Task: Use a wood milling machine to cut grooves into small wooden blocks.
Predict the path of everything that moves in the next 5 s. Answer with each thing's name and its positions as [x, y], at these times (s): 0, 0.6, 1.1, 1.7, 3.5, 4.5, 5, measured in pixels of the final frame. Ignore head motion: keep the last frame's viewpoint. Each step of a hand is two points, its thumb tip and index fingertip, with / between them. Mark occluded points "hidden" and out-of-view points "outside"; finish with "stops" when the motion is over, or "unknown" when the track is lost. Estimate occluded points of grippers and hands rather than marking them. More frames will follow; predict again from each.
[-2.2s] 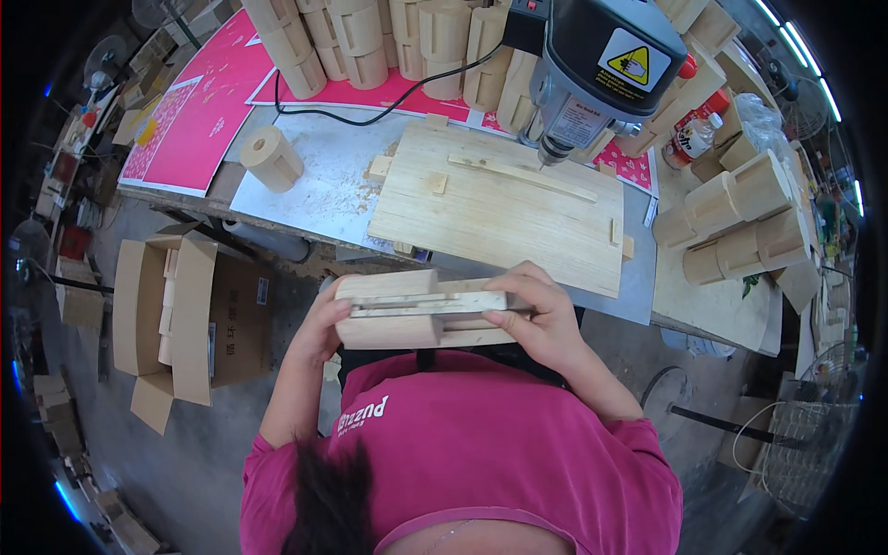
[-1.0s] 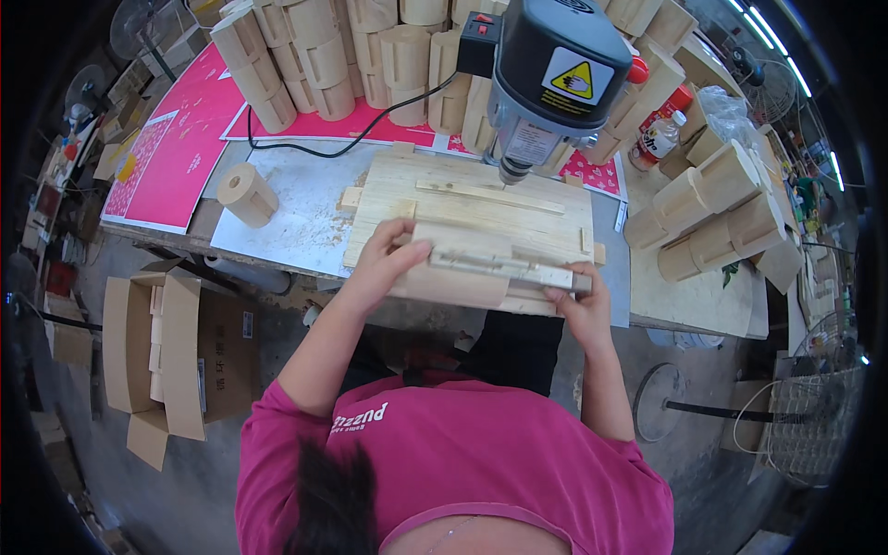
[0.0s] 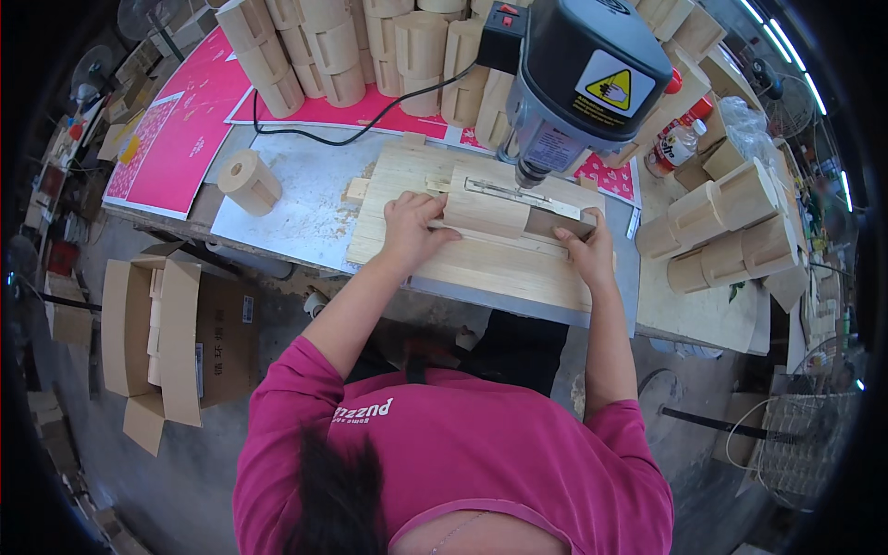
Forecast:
wooden jig with metal guide: [548, 223] [547, 223] [547, 224] [545, 226] [567, 227] [493, 321] [496, 323]
grooved wooden cylinder block: [488, 204] [485, 204] [485, 205] [482, 204] [509, 212] [210, 155] [233, 149]
drill press lever with red knob: [673, 82] [668, 77] [637, 184] [633, 189] [671, 78] stops
left hand: [453, 238]/[447, 199] [453, 238]/[451, 212] [451, 238]/[451, 205] [452, 238]/[450, 209] [487, 247]/[477, 213] [207, 144]/[188, 144] [239, 131]/[213, 127]
right hand: [555, 228]/[574, 217] [679, 58]/[668, 53] [642, 173]/[637, 169] [632, 176]/[628, 181] [577, 227]/[582, 205] [520, 287]/[523, 287] [519, 292]/[522, 291]

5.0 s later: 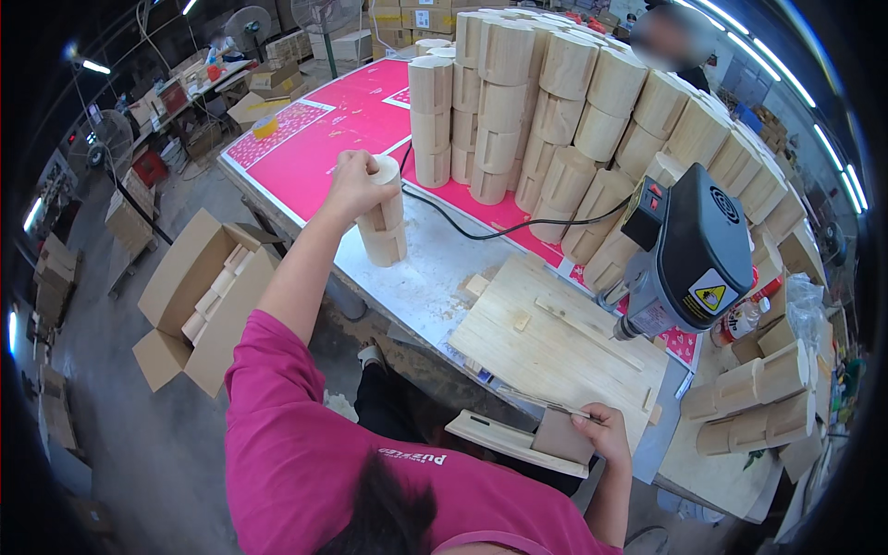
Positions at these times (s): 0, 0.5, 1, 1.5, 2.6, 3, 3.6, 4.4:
wooden jig with metal guide: [544, 438] [545, 440] [543, 427] [552, 444] [580, 395] [587, 397] [605, 410] [616, 368]
grooved wooden cylinder block: [508, 53] [508, 51] [502, 47] [489, 203] [524, 368] [528, 370] [563, 383] [575, 337]
left hand: [396, 186]/[373, 169] [513, 71]/[461, 41] [518, 68]/[468, 46] [450, 211]/[481, 180] [493, 381]/[539, 345] [494, 381]/[547, 345] [523, 405]/[527, 362] [537, 356]/[543, 334]
right hand: [574, 419]/[576, 419] [570, 422]/[572, 420] [568, 415]/[569, 413] [592, 450]/[598, 436] [620, 410]/[626, 396] [620, 411]/[626, 398] [614, 416]/[636, 402] [626, 382]/[640, 376]

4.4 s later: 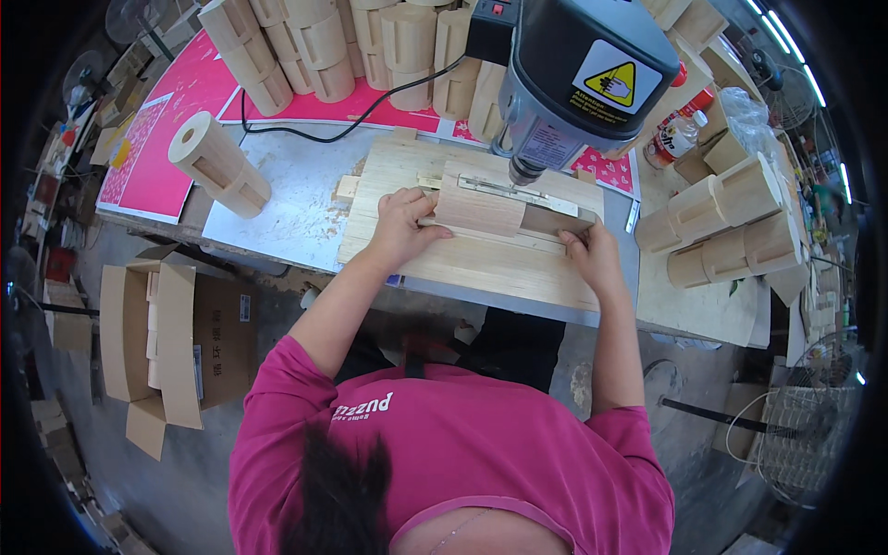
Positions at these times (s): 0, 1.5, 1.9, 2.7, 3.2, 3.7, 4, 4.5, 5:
wooden jig with metal guide: [544, 219] [550, 222] [573, 227] [569, 223] [574, 228] [510, 314] [491, 308] [527, 288] [560, 230]
grooved wooden cylinder block: [481, 198] [487, 201] [513, 205] [511, 204] [514, 206] [352, 258] [353, 279] [461, 272] [507, 211]
drill press lever with red knob: [679, 74] [670, 149] [674, 106] [654, 214] [674, 72] stops
left hand: [448, 234]/[444, 208] [453, 237]/[449, 210] [477, 241]/[476, 203] [474, 237]/[472, 202] [483, 239]/[482, 208] [319, 240]/[320, 248] [313, 251]/[319, 273] [430, 254]/[423, 265] [469, 258]/[463, 205]
right hand: [563, 231]/[577, 220] [659, 145]/[654, 156] [674, 72]/[670, 90] [633, 173]/[629, 169] [602, 178]/[600, 163] [541, 286]/[537, 279] [536, 305]/[539, 285] [546, 290]/[550, 270] [575, 235]/[585, 214]

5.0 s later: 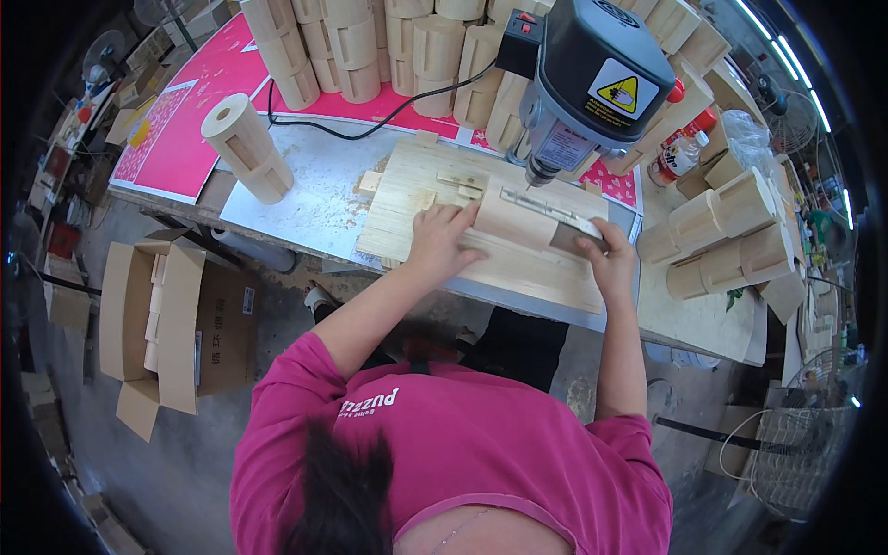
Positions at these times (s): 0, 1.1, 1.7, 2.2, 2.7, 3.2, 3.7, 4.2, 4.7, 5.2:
wooden jig with metal guide: [566, 236] [553, 228] [554, 228] [550, 228] [580, 236] [575, 233] [574, 233] [574, 232] [527, 314] [505, 306]
grooved wooden cylinder block: [518, 215] [494, 204] [495, 204] [495, 204] [526, 212] [521, 211] [523, 212] [520, 209] [393, 255] [396, 274]
drill press lever with red knob: [674, 90] [677, 92] [671, 130] [604, 208] [677, 100] [635, 190] [624, 206] [674, 91] stops
left hand: [480, 257]/[478, 207] [459, 234]/[457, 197] [457, 237]/[458, 206] [457, 239]/[457, 206] [485, 241]/[487, 209] [485, 242]/[481, 214] [485, 240]/[473, 223] [496, 235]/[489, 203] [368, 259]/[367, 242] [363, 247]/[362, 263]
right hand: [580, 242]/[590, 222] [665, 67]/[655, 59] [673, 100]/[667, 113] [587, 221]/[583, 210] [666, 66]/[669, 76] [636, 196]/[629, 201] [614, 208]/[614, 201] [627, 149]/[628, 133] [562, 294]/[561, 292] [565, 315]/[572, 292]

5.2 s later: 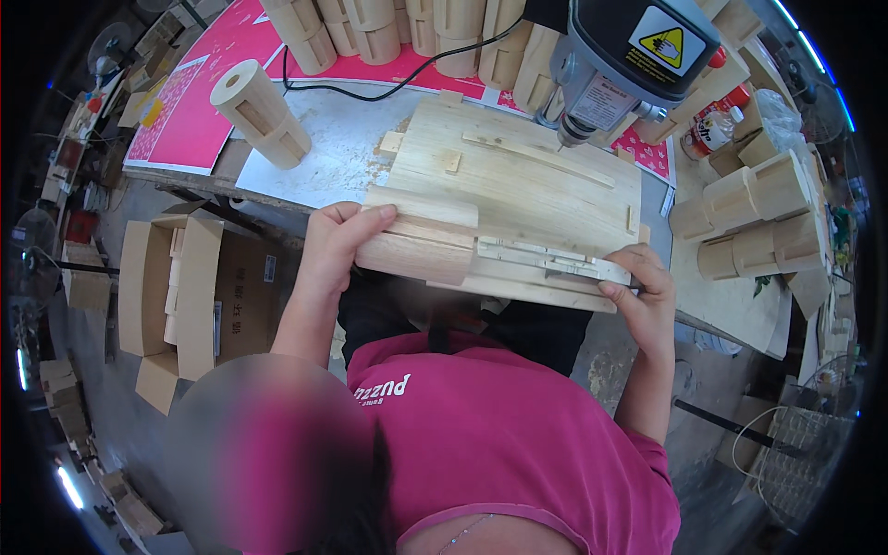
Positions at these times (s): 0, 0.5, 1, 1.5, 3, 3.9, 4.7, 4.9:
wooden jig with metal guide: [534, 273] [576, 249] [598, 204] [583, 189] [607, 202] [596, 196] [608, 201] [575, 245]
grooved wooden cylinder block: [419, 237] [516, 226] [544, 181] [524, 166] [550, 175] [552, 175] [549, 179] [511, 223]
drill press lever with red knob: [716, 57] [716, 57] [716, 57] [716, 57] [718, 58] [638, 178] [715, 57] [715, 57]
left hand: [383, 208]/[382, 226] [494, 230]/[487, 217] [505, 219]/[500, 169] [485, 201]/[487, 161] [505, 204]/[507, 169] [513, 203]/[506, 181] [521, 205]/[517, 179] [472, 245]/[470, 220]
right hand: [597, 287]/[606, 263] [590, 254]/[596, 234] [608, 211]/[619, 191] [606, 183]/[617, 157] [713, 46]/[706, 46] [620, 187]/[622, 170] [638, 163]/[635, 156] [596, 243]/[599, 222]

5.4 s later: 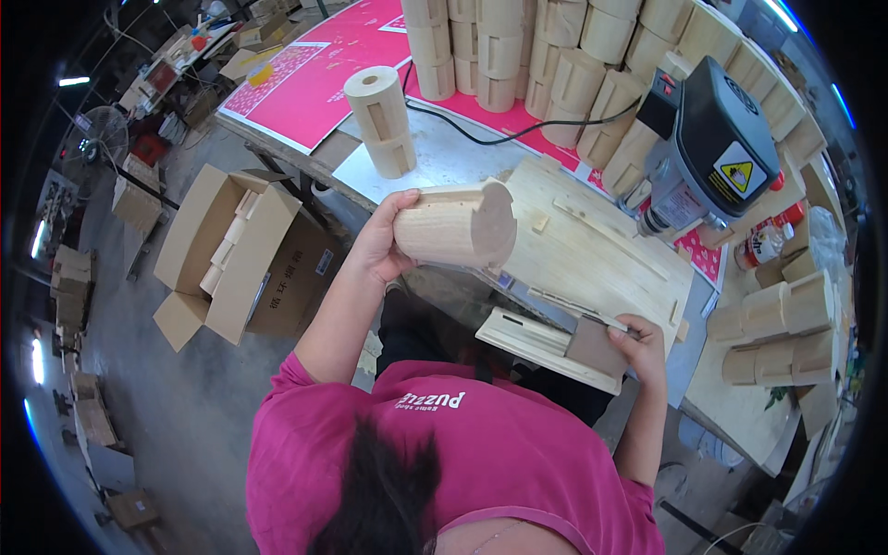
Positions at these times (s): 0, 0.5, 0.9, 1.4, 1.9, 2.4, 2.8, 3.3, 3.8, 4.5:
grooved wooden cylinder block: [455, 226] [350, 51] [359, 54] [363, 57] [356, 54] stops
grooved wooden cylinder block: [501, 11] [501, 11] [501, 11] [501, 11] [501, 11] [501, 11] [501, 11] [501, 11] [495, 6] [512, 187]
left hand: [406, 186]/[430, 196] [340, 36]/[319, 43] [375, 36]/[344, 34] [374, 37]/[345, 39] [400, 100]/[346, 76] [394, 102]/[351, 84] [393, 103]/[349, 86] [487, 84]/[444, 45] [520, 19]/outside [501, 181]/[505, 148]
right hand: [611, 330]/[612, 323] [606, 328]/[607, 323] [603, 333]/[606, 327] [601, 335]/[603, 329] [601, 335]/[603, 329] [601, 335]/[604, 328] [601, 335]/[603, 328] [598, 334]/[600, 328] [598, 336]/[600, 327] [627, 358]/[633, 340]

